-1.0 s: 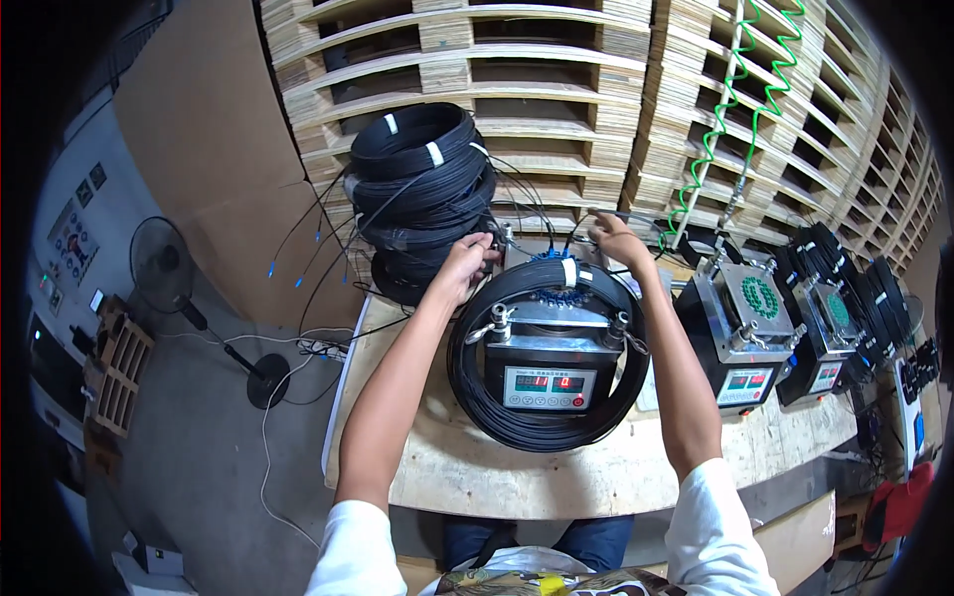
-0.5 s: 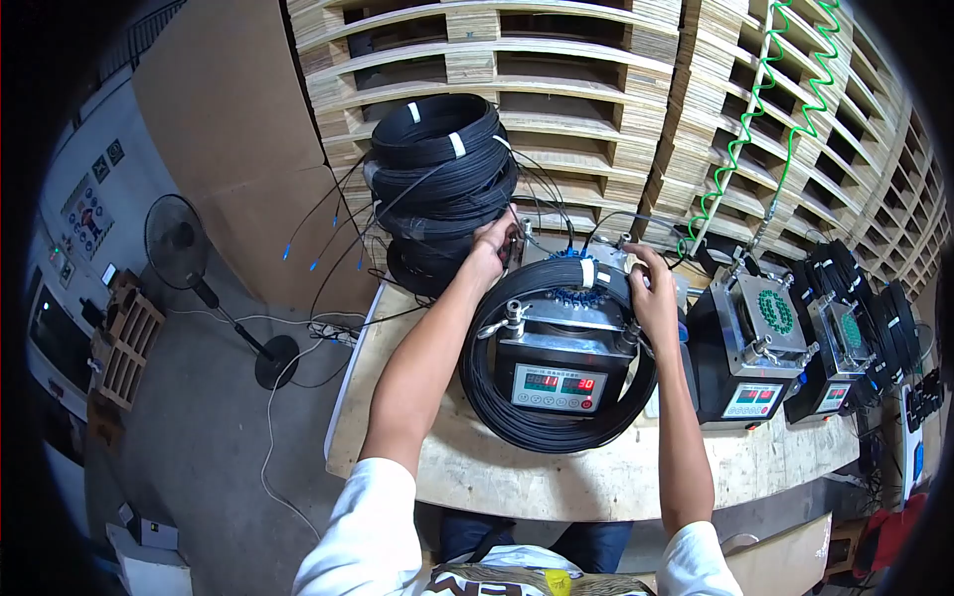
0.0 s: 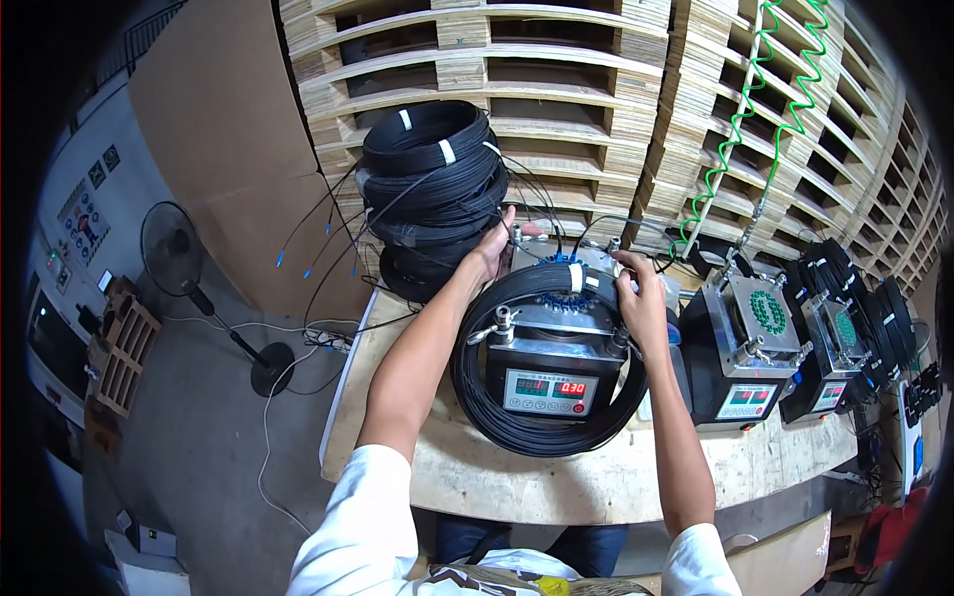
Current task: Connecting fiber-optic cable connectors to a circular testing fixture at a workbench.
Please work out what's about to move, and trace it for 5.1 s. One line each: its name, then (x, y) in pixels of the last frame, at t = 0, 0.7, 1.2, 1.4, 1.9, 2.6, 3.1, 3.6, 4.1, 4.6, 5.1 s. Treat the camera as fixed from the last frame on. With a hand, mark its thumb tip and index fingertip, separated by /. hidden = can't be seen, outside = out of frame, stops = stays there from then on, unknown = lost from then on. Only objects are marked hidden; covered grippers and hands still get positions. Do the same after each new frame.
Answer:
metal clamp lever: (481, 334) (483, 313) (489, 314) (486, 315) (504, 321) (517, 327) (524, 329) stops
metal clamp lever: (634, 349) (632, 333) (634, 337) (633, 335) (632, 341) (634, 345) (595, 344) (601, 339) stops
left hand: (508, 205)/(536, 230) (480, 341)/(475, 323) (485, 337)/(473, 330) (481, 334)/(465, 333) (535, 340)/(517, 333) (514, 325)/(487, 272) (522, 328)/(495, 276) stops
right hand: (622, 274)/(615, 257) (644, 327)/(646, 318) (641, 333)/(645, 336) (640, 333)/(645, 337) (638, 338)/(641, 342) (629, 355)/(643, 344) (584, 342)/(600, 341) (574, 236)/(573, 225) (582, 266)/(590, 257) (577, 267)/(592, 263) (581, 265)/(586, 256)

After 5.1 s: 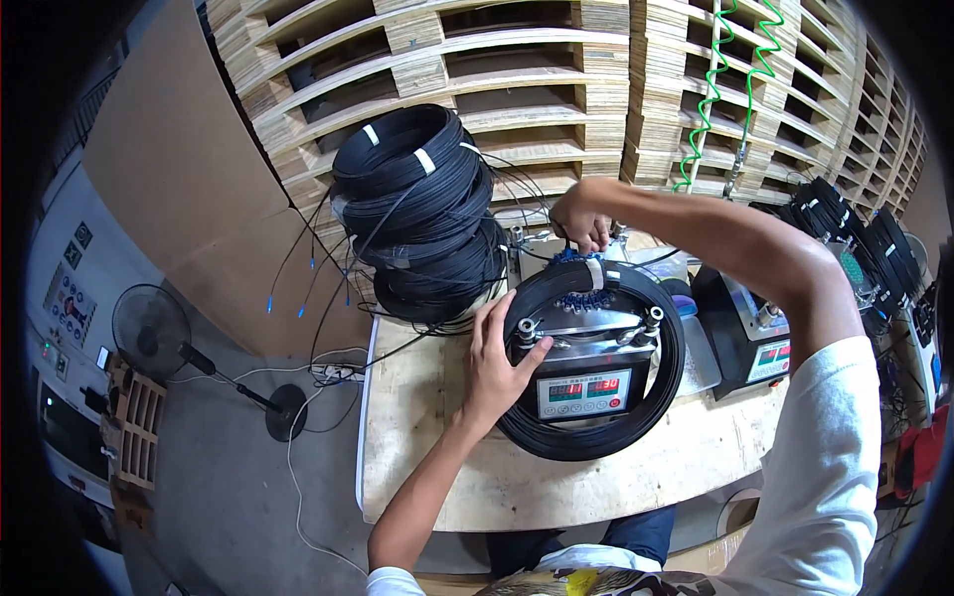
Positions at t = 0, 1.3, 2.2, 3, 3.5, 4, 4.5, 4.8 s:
blue fiber-optic connector on black lead: (568, 252) (595, 225) (642, 325) (606, 253) (590, 268) (594, 261) stops
blue fiber-optic connector on black lead: (583, 250) (603, 233) (695, 304) (608, 245) (612, 271) (617, 258) (622, 247) (632, 242)
left hand: (551, 339)/(513, 292) (570, 229)/(564, 217) (591, 312)/(589, 290) (583, 255)/(571, 239) (582, 266)/(578, 249) (595, 286)/(582, 254) (589, 256)/(590, 237) (588, 274)/(603, 257)
right hand: (588, 257)/(590, 245) (595, 247)/(601, 236) (652, 296)/(649, 278) (602, 247)/(583, 217) (595, 268)/(593, 253) (619, 265)/(597, 247) (609, 250)/(600, 237) (612, 242)/(609, 231)

